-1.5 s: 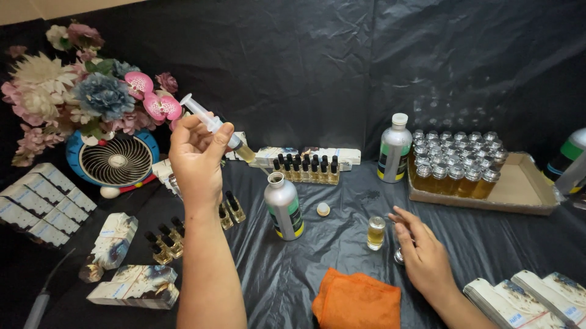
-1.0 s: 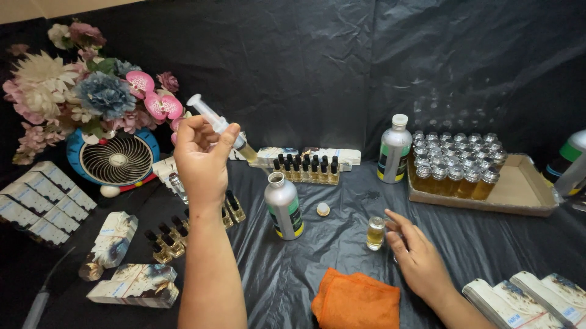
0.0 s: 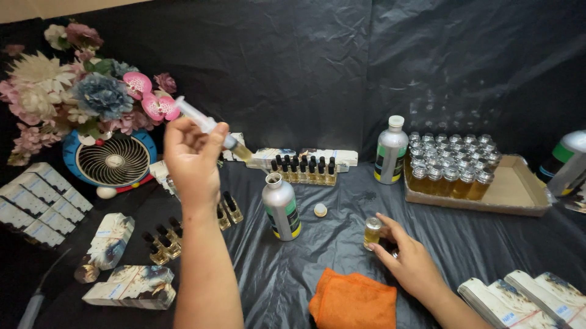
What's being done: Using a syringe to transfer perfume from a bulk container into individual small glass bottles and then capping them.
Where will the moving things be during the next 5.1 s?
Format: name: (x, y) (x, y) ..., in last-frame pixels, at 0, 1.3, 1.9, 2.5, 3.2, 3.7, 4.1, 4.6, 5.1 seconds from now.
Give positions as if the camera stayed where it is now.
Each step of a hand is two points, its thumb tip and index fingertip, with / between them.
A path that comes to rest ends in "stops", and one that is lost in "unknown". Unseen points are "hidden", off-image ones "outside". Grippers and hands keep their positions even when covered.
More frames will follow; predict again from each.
plastic syringe with long needle: (220, 133) (320, 151) (337, 160) (334, 176) stops
left hand: (223, 127)/(200, 124) (323, 147)/(306, 141) (344, 158)/(328, 148) (291, 144)/(335, 157) (294, 148)/(333, 156) (296, 148)/(331, 155) (298, 149)/(331, 154) stops

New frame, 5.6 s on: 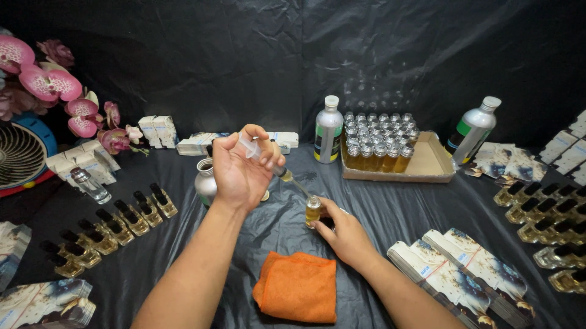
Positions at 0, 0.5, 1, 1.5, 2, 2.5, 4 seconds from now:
plastic syringe with long needle: (268, 160) (268, 160) (269, 161) (268, 161) (267, 160) (266, 160) (255, 155)
left hand: (233, 135)/(263, 135) (236, 135)/(263, 146) (237, 135)/(262, 148) (238, 136)/(262, 148) (238, 137)/(261, 149) (238, 137)/(260, 148) (226, 133)/(250, 143)

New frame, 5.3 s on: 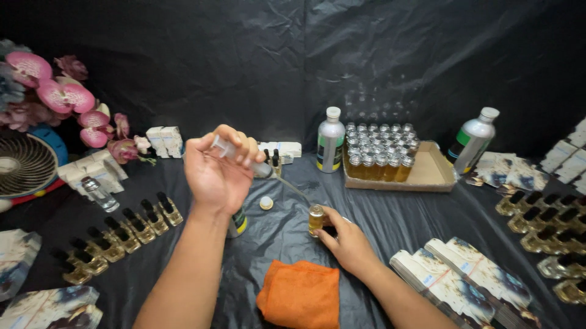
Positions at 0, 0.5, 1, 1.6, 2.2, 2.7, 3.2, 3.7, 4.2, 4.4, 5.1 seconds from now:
plastic syringe with long needle: (244, 158) (107, 150) (146, 148) (168, 142) (167, 132) (162, 130) (155, 129) (148, 128) (163, 128) (224, 144) (268, 197)
left hand: (211, 137)/(236, 147) (37, 138)/(82, 133) (105, 125)/(137, 128) (165, 139)/(151, 116) (179, 130)/(159, 104) (172, 124)/(148, 104) (163, 121)/(135, 107) (160, 120)/(130, 106) (168, 121)/(128, 112) (247, 144)/(215, 137) (279, 191)/(275, 181)
right hand: (316, 232)/(315, 209) (318, 234)/(318, 211) (317, 233)/(317, 211) (317, 233)/(317, 211) (317, 233)/(317, 211) (317, 233)/(317, 211) (317, 233)/(316, 211) (316, 234)/(320, 202) (350, 212)/(350, 195) (350, 217)/(350, 205) (350, 214)/(349, 204)

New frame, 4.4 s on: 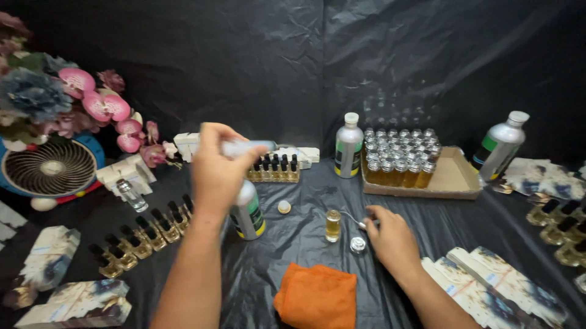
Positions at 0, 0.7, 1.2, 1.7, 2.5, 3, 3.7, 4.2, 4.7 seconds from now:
plastic syringe with long needle: (245, 148) (287, 201) (295, 222) hidden hidden hidden hidden hidden hidden
small round glass bottle: (333, 226) (333, 226) (333, 226) (332, 226) (334, 222) (341, 227) (342, 224) (343, 221) (337, 213)
shiny silver cap: (357, 244) (357, 244) (357, 244) (357, 244) (357, 244) (357, 244) (357, 244) (357, 244) (366, 216)
spray pump with dip tube: (362, 224) (372, 219) (367, 208) (366, 210) (356, 215) (345, 218) (349, 212) (352, 211) (346, 203)
left hand: (266, 148)/(237, 142) (297, 194)/(293, 185) (294, 218)/(293, 215) (334, 243)/(330, 215) (342, 237)/(338, 227) (351, 243)/(347, 234) (351, 241)/(346, 234) (354, 237)/(345, 228) (346, 226)/(339, 219)
right hand: (368, 221)/(368, 210) (368, 219)/(367, 209) (367, 212)/(367, 202) (366, 213)/(363, 204) (356, 221)/(349, 208) (347, 221)/(343, 210) (345, 216)/(344, 194) (345, 217)/(360, 194) (363, 218)/(363, 208)

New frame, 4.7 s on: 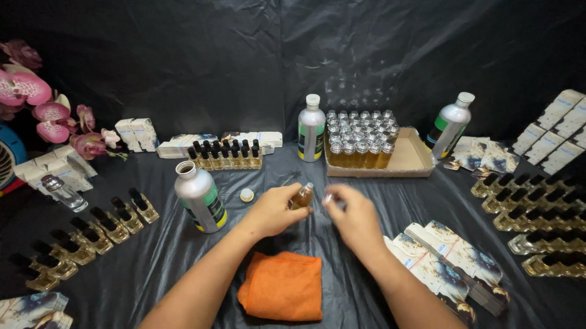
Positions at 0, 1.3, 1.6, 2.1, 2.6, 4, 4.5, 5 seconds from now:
small round glass bottle: (300, 198) (318, 197) (367, 172) (420, 150) (420, 147) (381, 143) (390, 147) (390, 147)
shiny silver cap: (329, 199) (327, 187) (377, 159) (427, 137) (425, 134) (383, 129) (393, 137) (393, 137)
small round glass bottle: (69, 196) (69, 196) (69, 196) (69, 196) (69, 196) (69, 196) (69, 183) (69, 169)
shiny silver cap: (52, 183) (52, 183) (52, 183) (52, 183) (52, 183) (52, 183) (58, 169) (64, 156)
left hand: (309, 211)/(302, 204) (324, 210)/(316, 197) (326, 215)/(318, 204) (319, 227)/(315, 216) (317, 228)/(314, 217) (311, 228)/(311, 215) (37, 126)/(32, 129) (63, 188)/(44, 177)
right hand: (326, 201)/(325, 191) (316, 204)/(327, 196) (358, 174)/(371, 165) (416, 150)/(430, 139) (415, 152)/(426, 138) (374, 142)/(384, 121) (336, 208)/(337, 193) (332, 212)/(333, 198)

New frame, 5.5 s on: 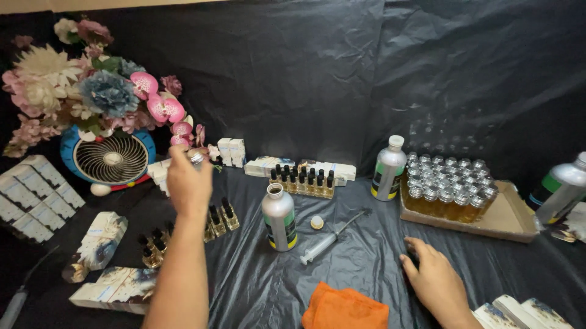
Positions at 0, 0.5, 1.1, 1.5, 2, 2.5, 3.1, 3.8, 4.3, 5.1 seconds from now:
small round glass bottle: (194, 166) (357, 226) (362, 260) (368, 255) (358, 240) (365, 251) stops
shiny silver cap: (196, 157) (362, 205) (394, 224) (410, 233) (391, 266) (397, 268) stops
spray pump with dip tube: hidden hidden hidden (387, 251) (372, 234) (385, 247) (380, 246) (416, 244) (408, 254) (411, 250)
left hand: (204, 161)/(186, 151) (360, 223)/(362, 190) (377, 251)/(380, 245) (374, 261)/(373, 245) (364, 247)/(358, 234) (379, 258)/(383, 243) (371, 245)/(377, 246) (373, 255)/(368, 234) (371, 253)/(368, 234) (318, 251)/(316, 230)
right hand: (404, 257)/(407, 241) (407, 250)/(415, 219) (384, 244)/(397, 260) (408, 231)/(400, 238) (378, 264)/(396, 263) (390, 243)/(401, 266) (383, 249)/(381, 249) (414, 245)/(414, 238) (409, 260)/(408, 252) (414, 257)/(413, 242)

